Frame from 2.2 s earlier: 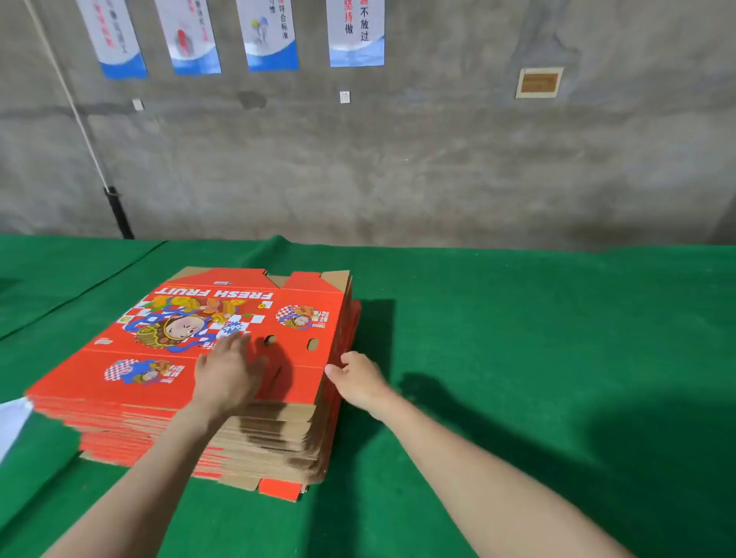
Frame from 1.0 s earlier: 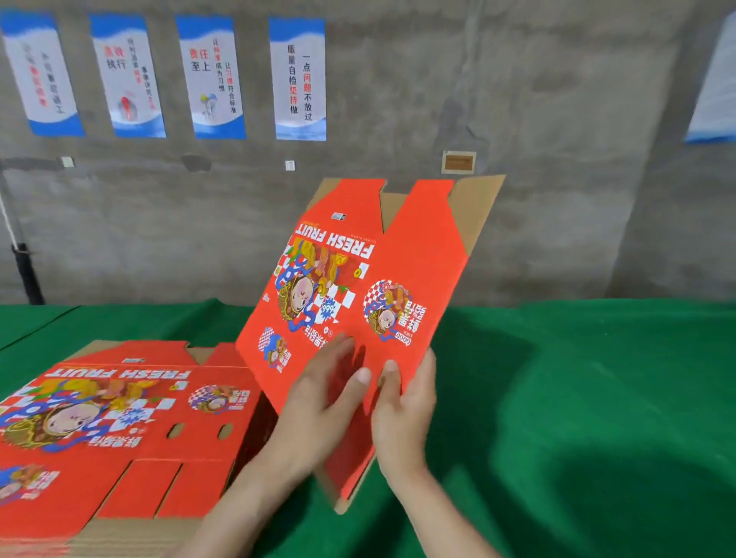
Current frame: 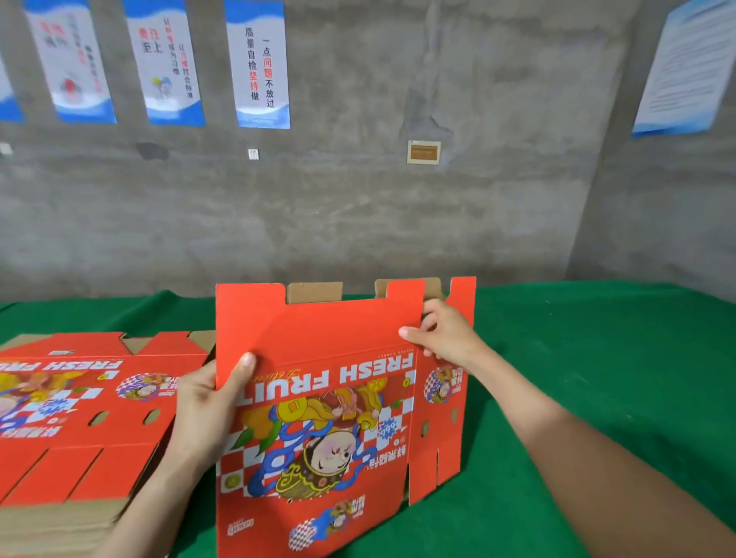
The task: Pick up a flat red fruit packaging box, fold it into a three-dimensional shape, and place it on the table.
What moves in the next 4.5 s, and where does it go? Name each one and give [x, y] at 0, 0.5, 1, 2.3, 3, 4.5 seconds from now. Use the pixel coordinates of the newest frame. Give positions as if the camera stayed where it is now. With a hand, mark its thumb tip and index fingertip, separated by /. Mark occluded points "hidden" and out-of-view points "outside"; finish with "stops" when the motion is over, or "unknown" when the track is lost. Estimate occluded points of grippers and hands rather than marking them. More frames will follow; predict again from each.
red fruit packaging box: [339, 414] [341, 422] [350, 425] [363, 477] [365, 485] [374, 479]
left hand: [247, 360]/[262, 368] [249, 370]/[248, 343] [230, 343]/[257, 352] [279, 408]/[248, 359] [275, 417]/[303, 377] [304, 402]/[324, 367]
right hand: [399, 330]/[414, 319] [396, 325]/[407, 341] [423, 331]/[423, 349] [429, 393]/[448, 401] [360, 401]/[371, 348] [424, 400]/[423, 408]

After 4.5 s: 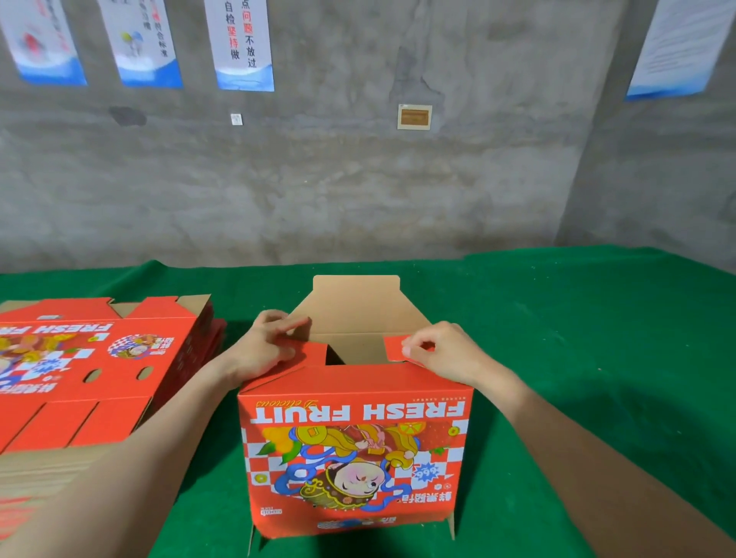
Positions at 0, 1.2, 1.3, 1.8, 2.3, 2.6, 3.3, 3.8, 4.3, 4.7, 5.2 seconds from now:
red fruit packaging box: [357, 420] [352, 427] [352, 428] [343, 421] [339, 331] [331, 351] [333, 362] [296, 384] [311, 370] [351, 366] [367, 362]
left hand: [290, 353]/[309, 322] [319, 367]/[299, 312] [319, 367]/[298, 311] [286, 345]/[273, 362] [262, 291]/[233, 282] [246, 302]/[240, 308] [325, 403]/[300, 379] [289, 391]/[273, 407] [290, 369]/[282, 343] [301, 352]/[308, 324] [344, 362]/[346, 330]
right hand: [403, 349]/[402, 357] [385, 358]/[388, 313] [384, 358]/[387, 313] [397, 324]/[421, 308] [411, 321]/[416, 289] [393, 365]/[400, 316] [388, 436]/[392, 417] [370, 403]/[392, 343] [369, 436]/[357, 418] [385, 463]/[363, 424] [352, 455]/[354, 425]

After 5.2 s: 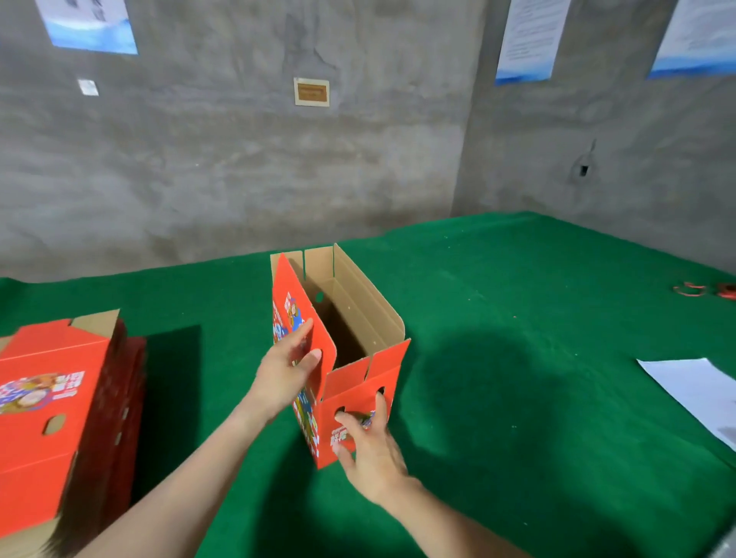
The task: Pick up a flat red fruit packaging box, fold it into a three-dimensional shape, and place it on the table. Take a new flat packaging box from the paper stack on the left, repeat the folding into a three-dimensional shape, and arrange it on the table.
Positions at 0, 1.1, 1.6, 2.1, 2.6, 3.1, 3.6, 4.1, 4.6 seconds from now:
red fruit packaging box: [337, 351] [466, 270] [453, 258] [443, 249] stops
red fruit packaging box: [40, 414] [40, 414] [40, 414] [40, 414] [40, 414] outside outside [262, 264] [388, 285]
right hand: [337, 446]/[332, 416] [457, 303]/[464, 296] unknown

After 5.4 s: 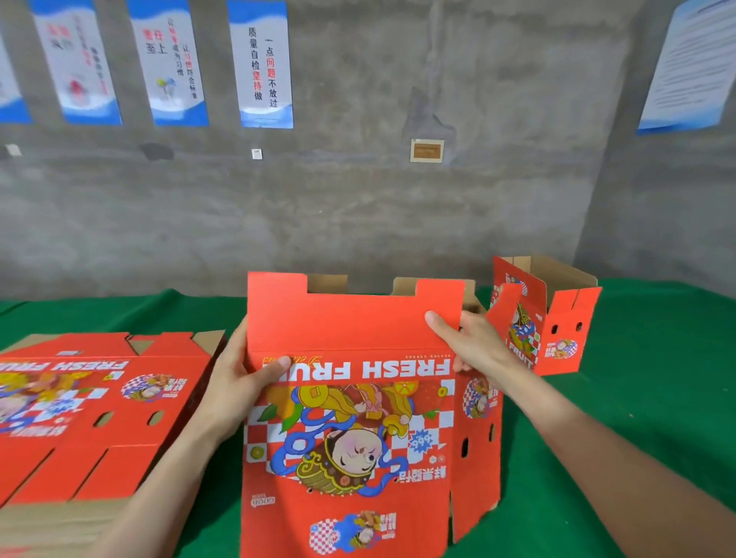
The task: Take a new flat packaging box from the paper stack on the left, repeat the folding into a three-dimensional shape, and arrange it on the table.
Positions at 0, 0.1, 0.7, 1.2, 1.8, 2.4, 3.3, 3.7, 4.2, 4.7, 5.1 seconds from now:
red fruit packaging box: [368, 414] [368, 422] [375, 419] [375, 431] [379, 440] [379, 439] [382, 440] [382, 454] [383, 454] [385, 453] [372, 444]
left hand: [292, 360]/[275, 317] [288, 361]/[276, 317] [275, 376]/[286, 370] [270, 373]/[275, 354] [299, 391]/[283, 351] [299, 392]/[311, 328] [318, 371]/[330, 336] [313, 380]/[334, 356] [348, 386]/[323, 340] [352, 389]/[327, 350] [303, 373]/[292, 408]
right hand: [427, 311]/[437, 334] [429, 310]/[439, 341] [450, 328]/[447, 335] [460, 354]/[454, 376] [461, 374]/[491, 405] [384, 393]/[402, 339] [465, 384]/[453, 347] [452, 377]/[444, 383] [422, 382]/[431, 342] [421, 384]/[432, 348] [468, 380]/[464, 393]

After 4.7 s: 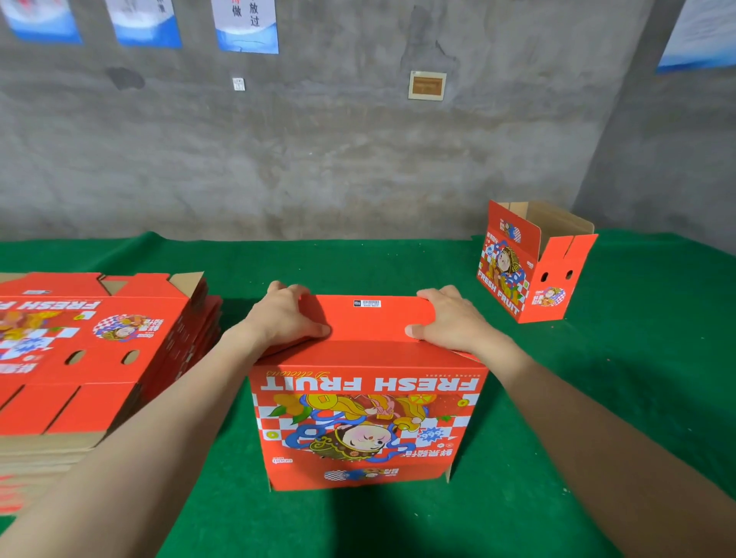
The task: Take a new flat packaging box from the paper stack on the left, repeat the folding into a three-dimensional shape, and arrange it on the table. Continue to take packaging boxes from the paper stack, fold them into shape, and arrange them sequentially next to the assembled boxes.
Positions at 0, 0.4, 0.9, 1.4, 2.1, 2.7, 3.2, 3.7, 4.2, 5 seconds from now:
red fruit packaging box: [366, 391] [353, 387] [347, 310] [364, 309] [409, 344] [435, 294] [463, 269] [484, 250] [464, 247] [464, 247]
red fruit packaging box: [60, 345] [60, 345] [60, 345] [60, 345] [60, 345] [60, 345] [60, 345] [60, 345] [60, 345] [68, 389]
left hand: [331, 330]/[307, 291] [279, 313]/[269, 348] [244, 287]/[249, 315] [255, 329]/[269, 328] [373, 334]/[371, 291] [342, 425]/[328, 390] unknown
right hand: [403, 325]/[417, 290] [452, 322]/[447, 336] [449, 276]/[430, 313] [417, 308]/[444, 291] [417, 431]/[394, 387] [443, 383]/[418, 334] unknown

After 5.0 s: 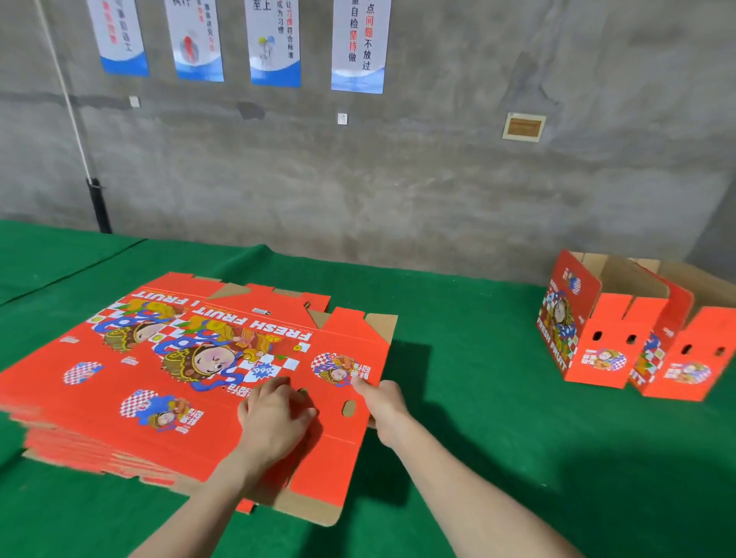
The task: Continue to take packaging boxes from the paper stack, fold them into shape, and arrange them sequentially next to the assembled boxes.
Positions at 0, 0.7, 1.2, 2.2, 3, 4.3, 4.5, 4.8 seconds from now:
red fruit packaging box: [236, 385] [447, 270] [496, 383] [520, 436] [545, 461] [540, 461] [539, 458] [545, 459]
left hand: [314, 404]/[306, 392] [519, 294]/[476, 248] [419, 300]/[431, 309] [420, 346]/[426, 318] [426, 342]/[440, 342] [449, 383]/[431, 343] [448, 385]/[434, 332] [465, 393]/[487, 315]
right hand: [351, 382]/[352, 386] [462, 313]/[437, 299] [506, 366]/[506, 332] [610, 339]/[608, 359] [689, 370]/[667, 390] [641, 410]/[661, 430] [646, 425]/[673, 372] [641, 416]/[644, 362]

